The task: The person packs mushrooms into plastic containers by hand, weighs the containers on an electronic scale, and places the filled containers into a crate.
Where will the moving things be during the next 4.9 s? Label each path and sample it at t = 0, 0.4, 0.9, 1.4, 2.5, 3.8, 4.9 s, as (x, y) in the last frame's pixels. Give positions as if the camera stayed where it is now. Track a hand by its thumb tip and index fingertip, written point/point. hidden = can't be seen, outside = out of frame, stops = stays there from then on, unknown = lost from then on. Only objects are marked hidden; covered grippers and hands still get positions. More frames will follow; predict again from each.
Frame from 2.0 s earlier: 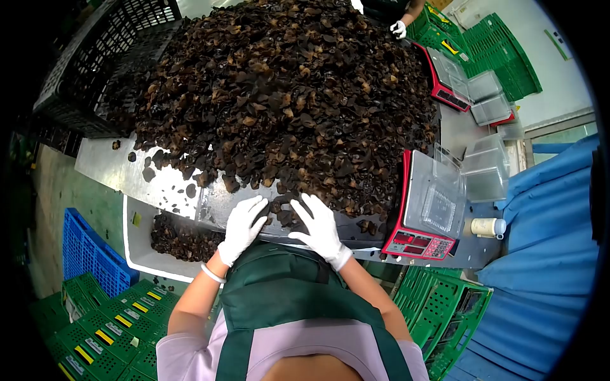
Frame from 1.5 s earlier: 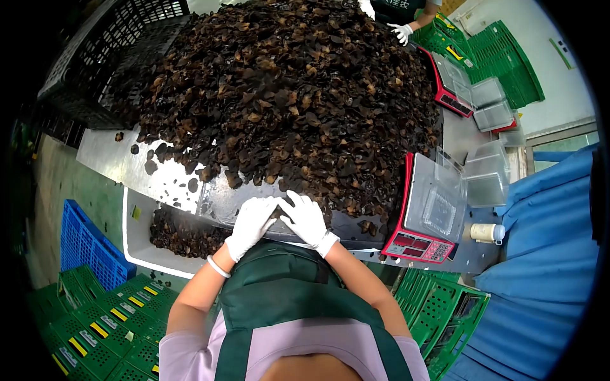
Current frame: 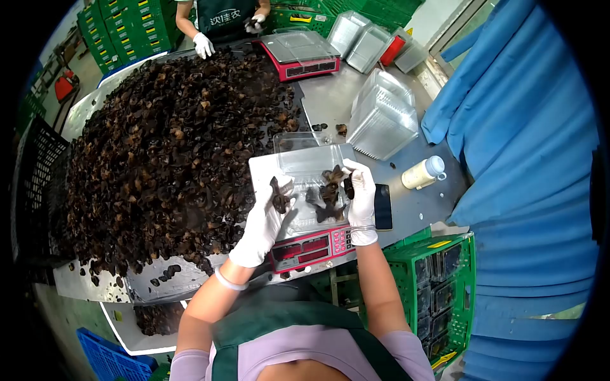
handful of dark mushrooms: hidden hidden hidden hidden (180, 269) (182, 270) (206, 238)
left hand: (270, 186)/(286, 179) (296, 206)/(298, 181) (171, 253)/(168, 243) (210, 294)/(201, 283) (178, 278)/(166, 266) (185, 284)/(168, 262) (162, 244)/(176, 231)
right hand: (354, 171)/(347, 163) (379, 174)/(346, 167) (345, 198)/(344, 188) (200, 267)/(191, 250) (177, 264)/(165, 245) (187, 285)/(171, 256) (231, 217)/(211, 209)

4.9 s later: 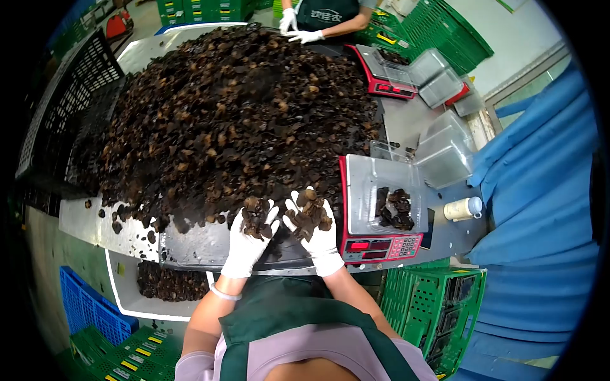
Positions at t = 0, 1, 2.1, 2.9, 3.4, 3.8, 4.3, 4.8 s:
handful of dark mushrooms: (291, 215) (400, 205) (395, 207) stops
dark mushroom piece: hidden hidden hidden (285, 232) (271, 229) (188, 262) hidden hidden
small bunch of dark mushrooms: hidden hidden hidden hidden hidden (295, 232) (307, 230) (293, 240)
left hand: (241, 209)/(260, 200) (390, 199)/(391, 192) (354, 213)/(355, 207) (293, 245)/(288, 236) (270, 232)/(273, 229) (190, 269)/(192, 263) (234, 264)/(227, 256) (244, 263)/(241, 255)
right hand: (328, 201)/(310, 189) (445, 187)/(418, 179) (460, 192)/(437, 185) (435, 204)/(432, 196) (392, 222)/(389, 212) (298, 243)/(295, 230) (304, 223)/(298, 223) (286, 232)/(278, 230)

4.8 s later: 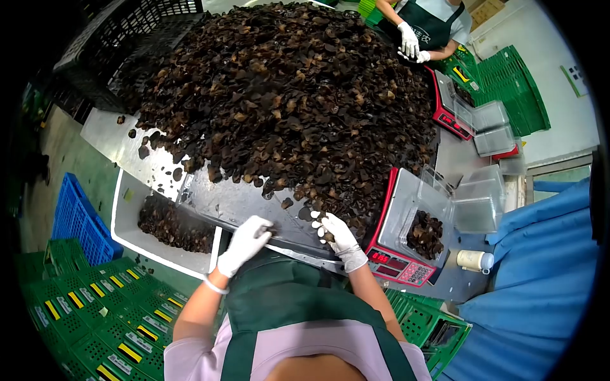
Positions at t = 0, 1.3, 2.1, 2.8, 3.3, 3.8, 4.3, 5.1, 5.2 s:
small bunch of dark mushrooms: (323, 229) (330, 224) (325, 216) (342, 203) (385, 224) (440, 237) hidden hidden hidden
left hand: (267, 234)/(267, 225) (329, 217)/(327, 206) (318, 203)/(325, 196) (311, 183)/(330, 184) (365, 196)/(379, 199) (440, 228)/(448, 214) (363, 179)/(365, 176) (397, 235)/(398, 221) (398, 237)/(395, 224)
right hand: (320, 219)/(312, 214) (334, 221)/(325, 218) (330, 199)/(324, 185) (355, 207)/(360, 182) (395, 236)/(396, 218) (444, 243)/(453, 236) (425, 295)/(431, 278) (459, 245)/(461, 232) (444, 257)/(455, 244)

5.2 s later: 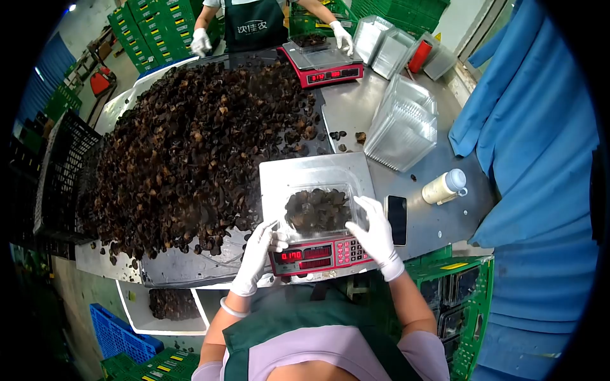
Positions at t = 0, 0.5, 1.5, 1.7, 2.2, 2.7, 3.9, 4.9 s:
clear plastic clamshell container: (318, 211) (318, 213) (334, 265) (357, 267) (477, 318) hidden hidden hidden
clear plastic clamshell container: hidden hidden hidden hidden hidden hidden (324, 206) (302, 211)
left hand: (274, 232)/(274, 220) (287, 242)/(285, 240) (298, 234)/(304, 232) (334, 232)/(339, 229) (374, 252)/(384, 236) (326, 245)/(330, 233) (184, 280)/(181, 273) (198, 273)/(196, 264)
right hand: (351, 222)/(360, 198) (352, 235)/(347, 242) (376, 256)/(387, 232) (396, 265)/(413, 249) (486, 334)/(499, 332) (480, 283)/(495, 280) (328, 240)/(328, 227) (231, 271)/(220, 264)

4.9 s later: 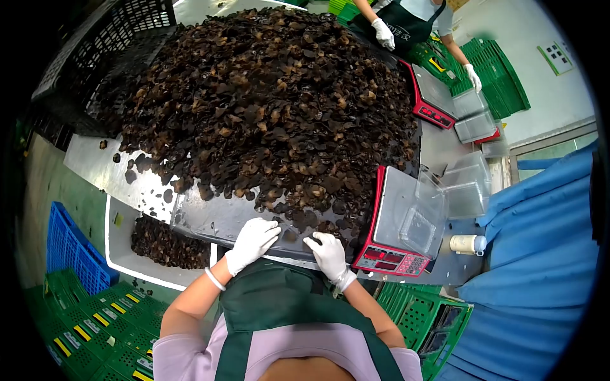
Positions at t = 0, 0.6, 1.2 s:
left hand: (275, 240)/(279, 230) (285, 252)/(289, 243) (261, 244)/(275, 244)
right hand: (314, 249)/(306, 239) (326, 229)/(327, 220) (305, 223)/(304, 213)

